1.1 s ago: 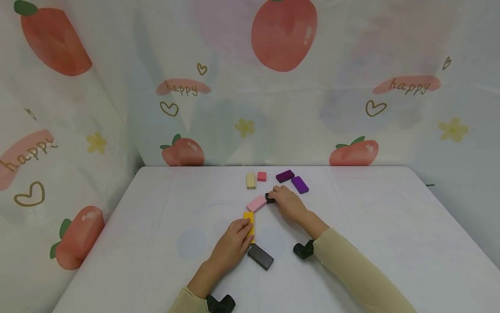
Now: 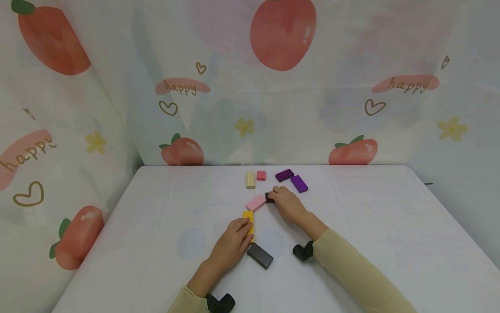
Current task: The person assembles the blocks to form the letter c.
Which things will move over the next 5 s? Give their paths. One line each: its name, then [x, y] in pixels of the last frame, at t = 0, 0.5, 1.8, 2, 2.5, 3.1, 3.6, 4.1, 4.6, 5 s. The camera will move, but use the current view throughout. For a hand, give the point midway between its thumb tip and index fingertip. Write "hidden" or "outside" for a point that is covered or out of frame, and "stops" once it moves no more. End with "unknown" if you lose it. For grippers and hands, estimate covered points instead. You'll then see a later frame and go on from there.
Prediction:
pale wooden block: [250, 180] [250, 180] [249, 180] [248, 180] [248, 180] [251, 180] [257, 181] [269, 183] [277, 185] [282, 186]
right hand: [281, 200] [278, 197] [258, 186] [258, 186] [257, 186] [266, 186] [271, 185] [283, 186] [291, 188] [297, 190]

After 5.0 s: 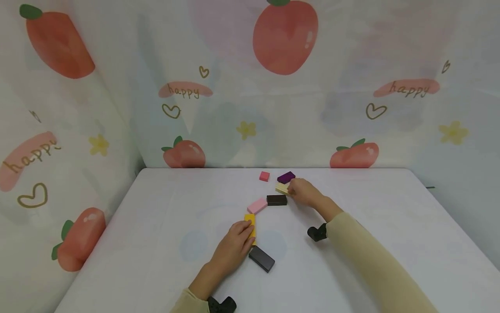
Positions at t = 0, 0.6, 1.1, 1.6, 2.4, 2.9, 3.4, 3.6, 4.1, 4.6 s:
pale wooden block: [284, 189] [292, 194] [298, 201] [302, 209] [304, 218] [305, 224] [304, 230] [304, 232] [301, 230] [299, 240]
left hand: [263, 232] [263, 232] [264, 232] [263, 232] [269, 241] [274, 260] [276, 265] stops
right hand: [298, 193] [306, 199] [312, 206] [316, 215] [318, 227] [319, 233] [319, 237] [319, 238] [307, 227] [302, 237]

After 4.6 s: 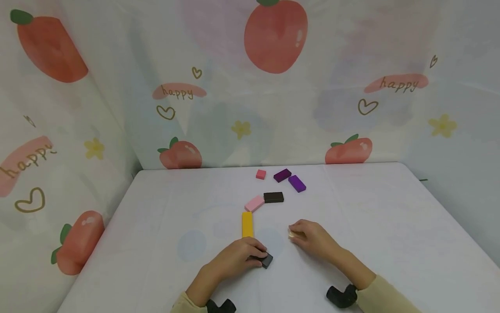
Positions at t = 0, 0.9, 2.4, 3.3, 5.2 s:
pale wooden block: [295, 236] [286, 257] [284, 264] stops
right hand: [298, 232] [288, 254] [284, 263] stops

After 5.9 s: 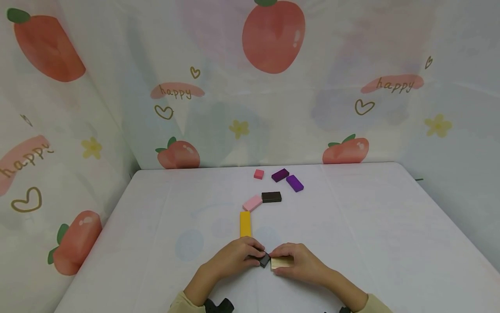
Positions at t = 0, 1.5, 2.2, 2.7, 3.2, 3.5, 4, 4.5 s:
right hand: [280, 262] [280, 262] [282, 252] [291, 226] [299, 202] [302, 189] [300, 181] [300, 182]

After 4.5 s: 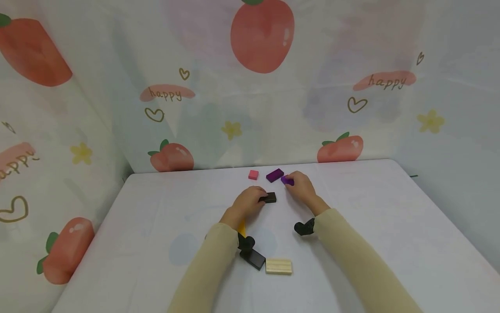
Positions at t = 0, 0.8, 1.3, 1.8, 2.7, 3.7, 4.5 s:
bright violet block: [288, 181] [287, 188] [285, 191] [284, 196] [285, 199] stops
right hand: [295, 181] [295, 190] [294, 194] [294, 198] [294, 203] stops

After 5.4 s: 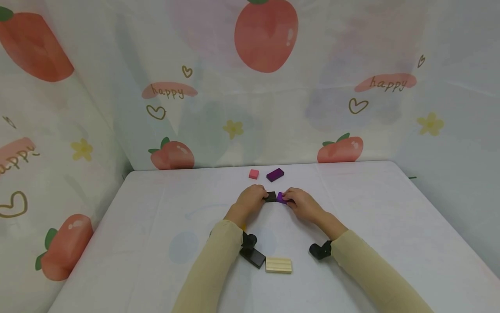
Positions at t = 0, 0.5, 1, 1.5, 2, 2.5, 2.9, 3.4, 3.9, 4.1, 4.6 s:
dark purple block: [275, 174] [275, 174] [275, 174] [275, 174] [275, 174] [274, 176] [275, 175] [289, 176] [303, 183] [307, 188] [312, 196]
left hand: [275, 198] [276, 197] [269, 188] [256, 199] [262, 220] [281, 249] [285, 264] [285, 266] [283, 261] [274, 255] [282, 263]
right hand: [293, 200] [293, 200] [293, 196] [295, 185] [289, 179] [281, 179] [280, 178] [295, 179] [311, 186] [315, 190] [319, 198]

